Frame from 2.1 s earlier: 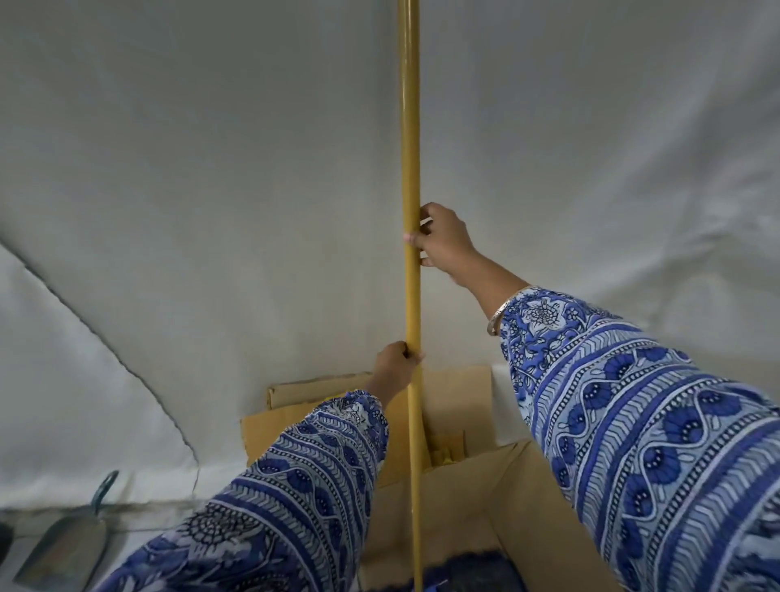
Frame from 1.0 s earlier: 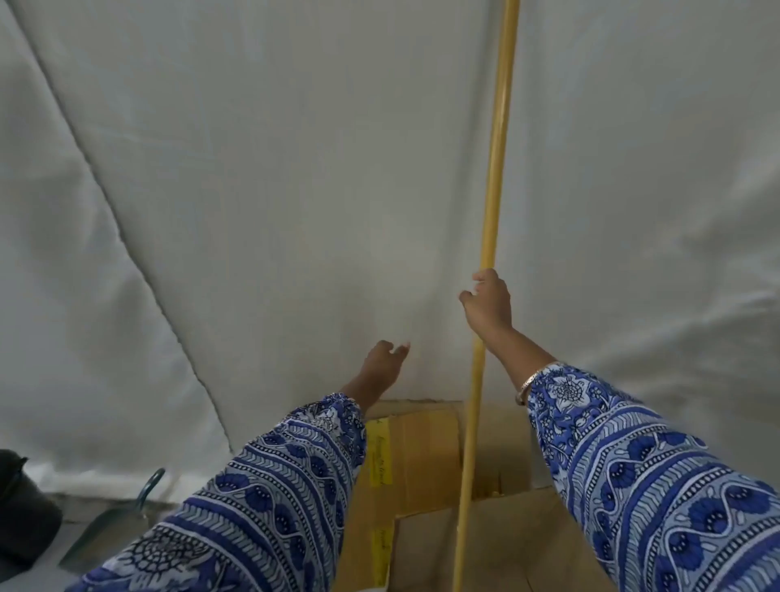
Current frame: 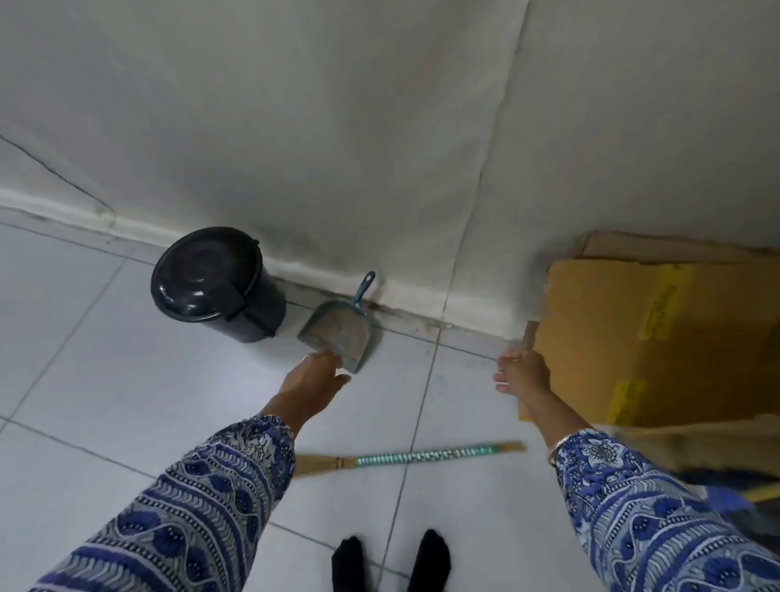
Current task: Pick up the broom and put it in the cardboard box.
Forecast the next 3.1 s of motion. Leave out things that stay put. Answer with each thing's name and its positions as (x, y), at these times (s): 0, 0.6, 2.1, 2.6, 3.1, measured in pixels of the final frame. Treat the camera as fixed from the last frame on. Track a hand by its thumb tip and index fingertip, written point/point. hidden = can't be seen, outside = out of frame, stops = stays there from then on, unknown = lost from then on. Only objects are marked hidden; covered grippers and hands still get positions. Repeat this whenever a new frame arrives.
grass broom with green striped handle: (353, 461) (360, 462) hidden hidden outside
left hand: (347, 373)/(340, 364) (369, 468)/(366, 454) outside outside outside
right hand: (501, 364)/(499, 360) (432, 450)/(435, 458) unknown

